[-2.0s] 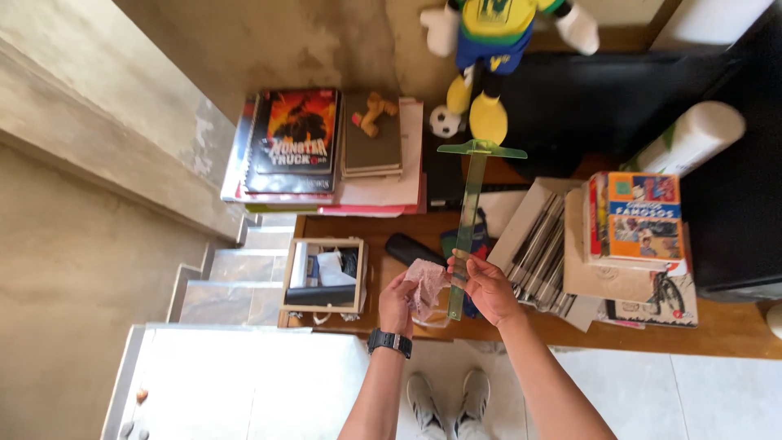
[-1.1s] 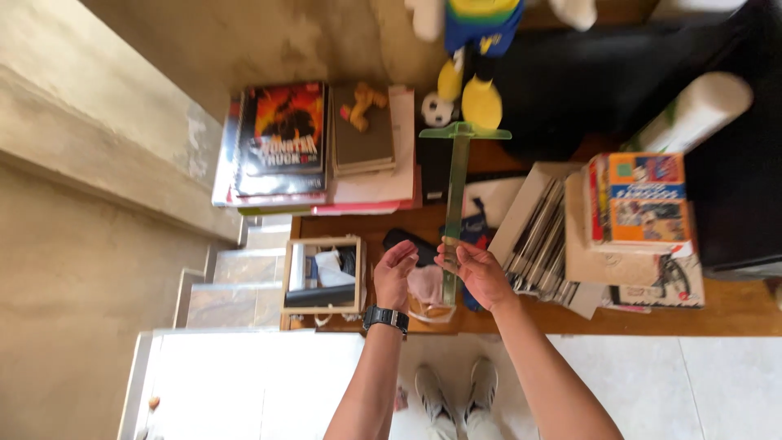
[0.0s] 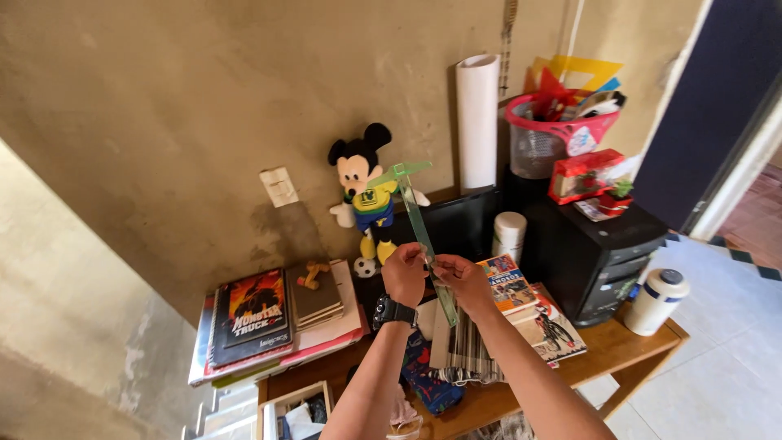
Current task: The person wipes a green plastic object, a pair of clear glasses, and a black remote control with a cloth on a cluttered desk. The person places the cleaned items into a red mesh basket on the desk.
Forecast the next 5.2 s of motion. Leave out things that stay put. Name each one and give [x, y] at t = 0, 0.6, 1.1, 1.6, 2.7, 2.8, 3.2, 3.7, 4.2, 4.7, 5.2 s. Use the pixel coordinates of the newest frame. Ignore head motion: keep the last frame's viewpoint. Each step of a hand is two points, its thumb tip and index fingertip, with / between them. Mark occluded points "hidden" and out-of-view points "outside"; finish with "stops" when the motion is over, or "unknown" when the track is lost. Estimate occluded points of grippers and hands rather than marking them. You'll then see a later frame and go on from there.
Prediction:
green plastic T-square ruler: [418, 227] [481, 200] [554, 124] [598, 30] [568, 40] [563, 46] [562, 58] [585, 57] [605, 69] [624, 66] [624, 66]
left hand: [421, 255]/[419, 247] [470, 229]/[469, 219] [525, 166]/[525, 156] [544, 88]/[544, 82] [525, 93]/[526, 91] [520, 101]/[521, 99] [519, 117]/[520, 118] [533, 121]/[529, 129] [524, 124]/[521, 133] [519, 118]/[511, 117] [515, 116]/[507, 113]
right hand: [435, 270]/[436, 258] [488, 232]/[487, 220] [542, 168]/[540, 159] [563, 91]/[557, 82] [550, 81]/[545, 80] [547, 85]/[543, 85] [544, 97]/[541, 99] [533, 103]/[534, 112] [542, 90]/[541, 101] [546, 89]/[543, 99] [538, 94]/[535, 102]

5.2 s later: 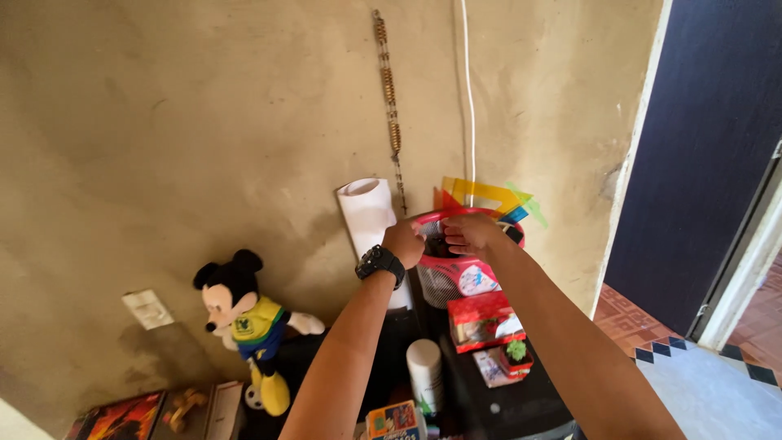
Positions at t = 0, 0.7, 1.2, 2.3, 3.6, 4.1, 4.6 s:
left hand: [424, 239]/[420, 232] [327, 303]/[327, 290] [290, 382]/[290, 363] outside outside outside outside
right hand: [444, 219]/[451, 221] [362, 281]/[373, 280] [327, 356]/[336, 352] outside outside outside outside

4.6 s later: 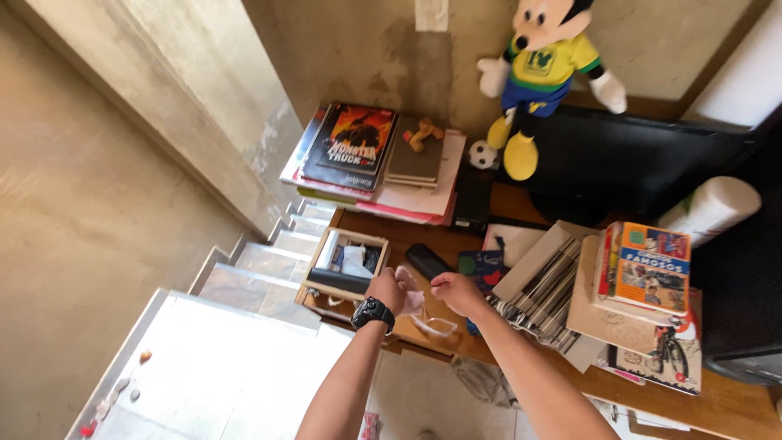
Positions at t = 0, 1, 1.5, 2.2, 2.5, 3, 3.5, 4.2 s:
pale pink cloth: [409, 295] [390, 308] [432, 258] [495, 253] [483, 278] [520, 280] [525, 288] [532, 297]
clear glasses: [435, 326] [413, 292] [469, 269] [537, 272] [530, 281] [532, 305] [549, 316] [565, 314]
left hand: [403, 284]/[396, 283] [385, 296]/[381, 299] [416, 227]/[414, 220] [473, 218]/[475, 218] [471, 226]/[458, 232] [503, 269]/[522, 245] [506, 277]/[520, 260] [517, 266]/[541, 257]
right hand: [434, 291]/[432, 283] [426, 298]/[424, 292] [471, 248]/[472, 245] [559, 265]/[552, 245] [561, 281]/[554, 254] [536, 282]/[531, 256] [544, 285]/[535, 257] [576, 303]/[560, 264]

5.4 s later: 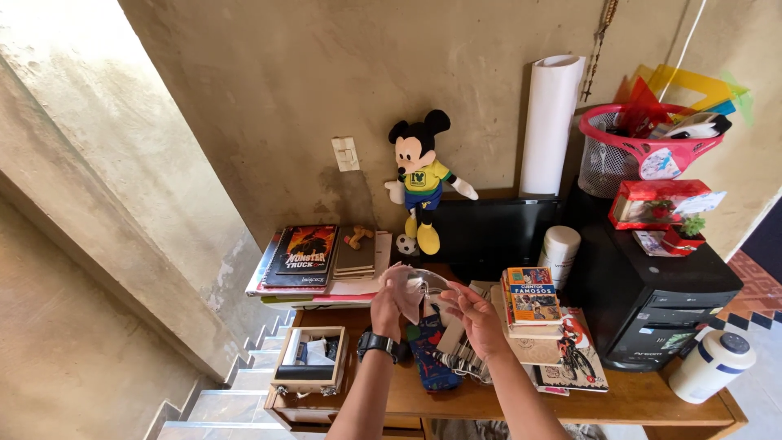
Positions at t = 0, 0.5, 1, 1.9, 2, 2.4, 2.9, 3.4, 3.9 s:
pale pink cloth: [406, 291] [398, 293] [397, 281] [419, 323] [416, 320] [425, 311] [426, 323] [434, 327] [419, 308]
clear glasses: [430, 285] [437, 281] [439, 286] [455, 297] [453, 300] [446, 306] [439, 305] [447, 304] [458, 298]
left hand: [389, 269]/[403, 287] [380, 280]/[382, 276] [391, 272]/[400, 265] [410, 305]/[420, 315] [411, 304]/[419, 315] [425, 301]/[431, 309] [427, 304]/[429, 313] [435, 307]/[440, 314] [424, 299]/[434, 308]
right hand: [460, 297]/[452, 280] [474, 290]/[463, 285] [476, 291]/[465, 287] [471, 294]/[465, 284] [474, 297]/[466, 288] [454, 309]/[448, 302] [488, 288]/[451, 289] [486, 321]/[461, 279] [492, 304]/[465, 275]

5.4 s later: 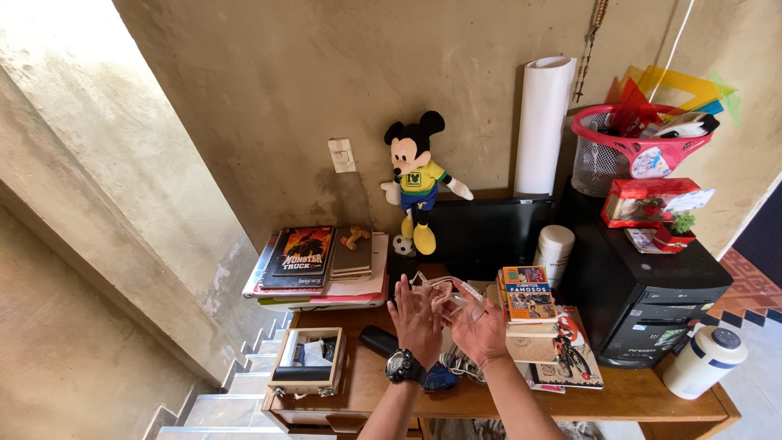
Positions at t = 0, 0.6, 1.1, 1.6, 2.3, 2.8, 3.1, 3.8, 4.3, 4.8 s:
pale pink cloth: [433, 297] [456, 301] [458, 301] [462, 294] [458, 290] [457, 298] [462, 292] [424, 307] [425, 298] [423, 295]
clear glasses: [456, 297] [458, 290] [454, 286] [450, 279] [451, 272] [450, 281] [452, 274] [474, 283] [469, 289] [464, 291]
left hand: [438, 311]/[437, 289] [456, 298]/[446, 285] [455, 301]/[462, 294] [462, 297]/[439, 273] [461, 297]/[438, 273] [457, 299]/[457, 301] [456, 295]/[438, 274] [405, 288]/[417, 290] [437, 297]/[426, 276] [438, 297]/[424, 275]
right hand: [485, 299]/[450, 280] [489, 290]/[451, 280] [483, 286]/[450, 277] [479, 283]/[455, 279] [477, 274]/[450, 276] [478, 284]/[452, 285] [478, 279]/[459, 288] [518, 275]/[470, 274] [487, 283]/[454, 279] [507, 272]/[470, 275]

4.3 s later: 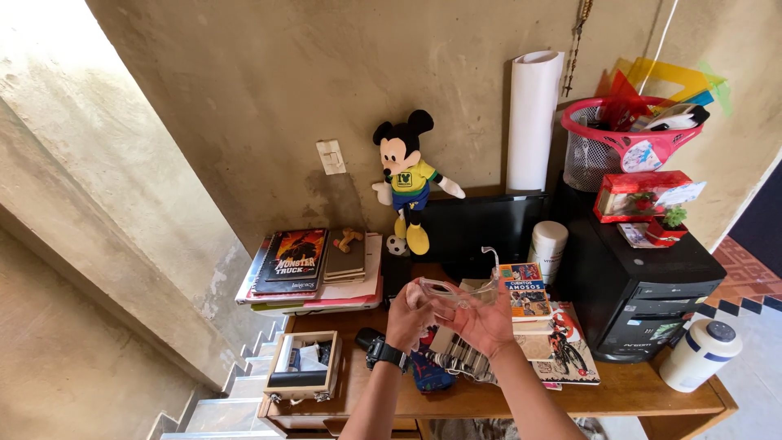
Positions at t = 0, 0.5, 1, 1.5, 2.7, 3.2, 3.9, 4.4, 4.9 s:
pale pink cloth: [419, 301] [416, 299] [422, 299] [449, 309] [437, 283] [437, 284] [441, 292] [442, 293] [464, 307]
clear glasses: [462, 291] [458, 293] [451, 294] [458, 298] [451, 307] [454, 305] [457, 304] [458, 302] [464, 286]
left hand: [431, 300]/[419, 279] [431, 300]/[416, 279] [436, 304]/[425, 279] [445, 316]/[460, 306] [439, 290]/[443, 281] [436, 291]/[444, 285] [435, 301]/[449, 290] [433, 298]/[449, 291] [462, 310]/[470, 305]
right hand: [480, 285]/[447, 281] [500, 272]/[464, 276] [482, 273]/[466, 277] [474, 275]/[445, 293] [466, 284]/[447, 316] [470, 276]/[450, 310] [465, 272]/[453, 306] [465, 273]/[452, 311] [472, 269]/[462, 285]

